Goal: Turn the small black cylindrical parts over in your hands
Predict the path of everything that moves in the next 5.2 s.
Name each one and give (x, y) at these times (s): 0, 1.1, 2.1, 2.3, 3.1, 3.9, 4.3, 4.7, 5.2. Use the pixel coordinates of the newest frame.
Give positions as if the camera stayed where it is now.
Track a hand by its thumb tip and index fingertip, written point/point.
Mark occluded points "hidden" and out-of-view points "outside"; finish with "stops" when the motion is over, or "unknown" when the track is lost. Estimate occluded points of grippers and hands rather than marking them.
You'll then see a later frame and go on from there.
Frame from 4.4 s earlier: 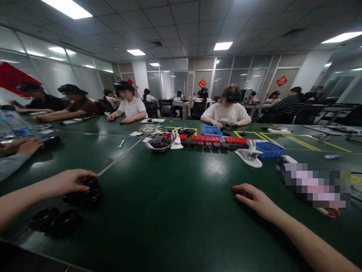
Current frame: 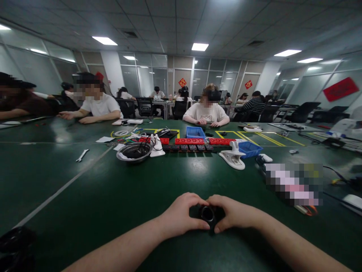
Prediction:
small black cylindrical part: (207, 215) (202, 209) (202, 212) (203, 212) (202, 210) (203, 210) (203, 212) (202, 209) (204, 212)
left hand: (210, 230)/(210, 207) (206, 221)/(199, 204) (205, 227)/(204, 206) (206, 226)/(205, 204) (206, 221)/(205, 203) (207, 217)/(209, 202) (209, 224)/(205, 206) (205, 220)/(201, 204) (208, 224)/(208, 205)
right hand: (218, 235)/(204, 210) (201, 220)/(207, 211) (211, 229)/(202, 212) (210, 228)/(203, 212) (206, 229)/(198, 206) (210, 227)/(203, 212) (209, 231)/(207, 212) (200, 225)/(204, 209) (213, 230)/(203, 212)

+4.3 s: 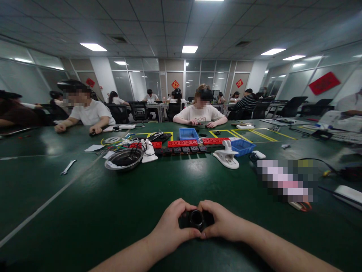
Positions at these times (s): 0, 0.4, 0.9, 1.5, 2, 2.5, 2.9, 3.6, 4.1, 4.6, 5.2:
left hand: (201, 234)/(197, 214) (197, 228)/(193, 211) (200, 234)/(200, 212) (199, 237)/(201, 212) (197, 226)/(192, 208) (201, 240)/(199, 215) (201, 239)/(198, 215) (201, 234)/(197, 212) (200, 237)/(198, 213) (201, 237)/(197, 214) (199, 230)/(193, 211)
right hand: (203, 241)/(200, 219) (193, 235)/(197, 216) (206, 240)/(195, 219) (205, 240)/(197, 221) (192, 231)/(200, 217) (204, 243)/(195, 224) (204, 241)/(195, 224) (197, 247)/(192, 214) (204, 237)/(196, 223) (201, 238)/(199, 222) outside

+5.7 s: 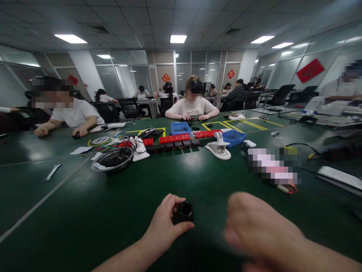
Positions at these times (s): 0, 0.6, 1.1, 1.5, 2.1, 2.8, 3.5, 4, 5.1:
left hand: (191, 224)/(186, 205) (192, 227)/(190, 205) (191, 224)/(184, 207) (191, 226)/(189, 204) (190, 225)/(190, 204) (189, 217)/(185, 202) (190, 226)/(191, 205) stops

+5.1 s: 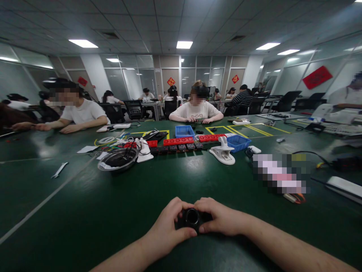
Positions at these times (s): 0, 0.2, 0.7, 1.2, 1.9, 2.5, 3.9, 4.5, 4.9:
right hand: (200, 235)/(192, 219) (200, 233)/(192, 220) (199, 240)/(198, 219) (190, 237)/(190, 212) (199, 235)/(191, 217) (199, 231)/(193, 220) (199, 239)/(192, 221) (199, 237)/(194, 220) (188, 235)/(192, 213)

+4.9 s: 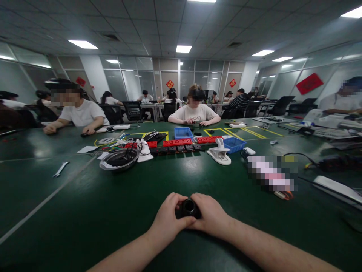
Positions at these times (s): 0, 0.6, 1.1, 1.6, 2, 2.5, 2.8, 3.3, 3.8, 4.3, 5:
left hand: (193, 219)/(189, 204) (192, 225)/(195, 205) (192, 226)/(194, 206) (191, 220)/(188, 203) (192, 222)/(192, 205) (190, 224)/(193, 205) (191, 224)/(193, 206) (195, 226)/(191, 208) (192, 222)/(190, 206) stops
right hand: (187, 227)/(190, 208) (197, 231)/(190, 215) (196, 228)/(190, 215) (187, 223)/(193, 210) (194, 229)/(191, 212) (194, 228)/(191, 214) (194, 228)/(191, 215) (194, 231)/(196, 213) (190, 233)/(188, 210) (194, 227)/(192, 214) (191, 226)/(194, 210)

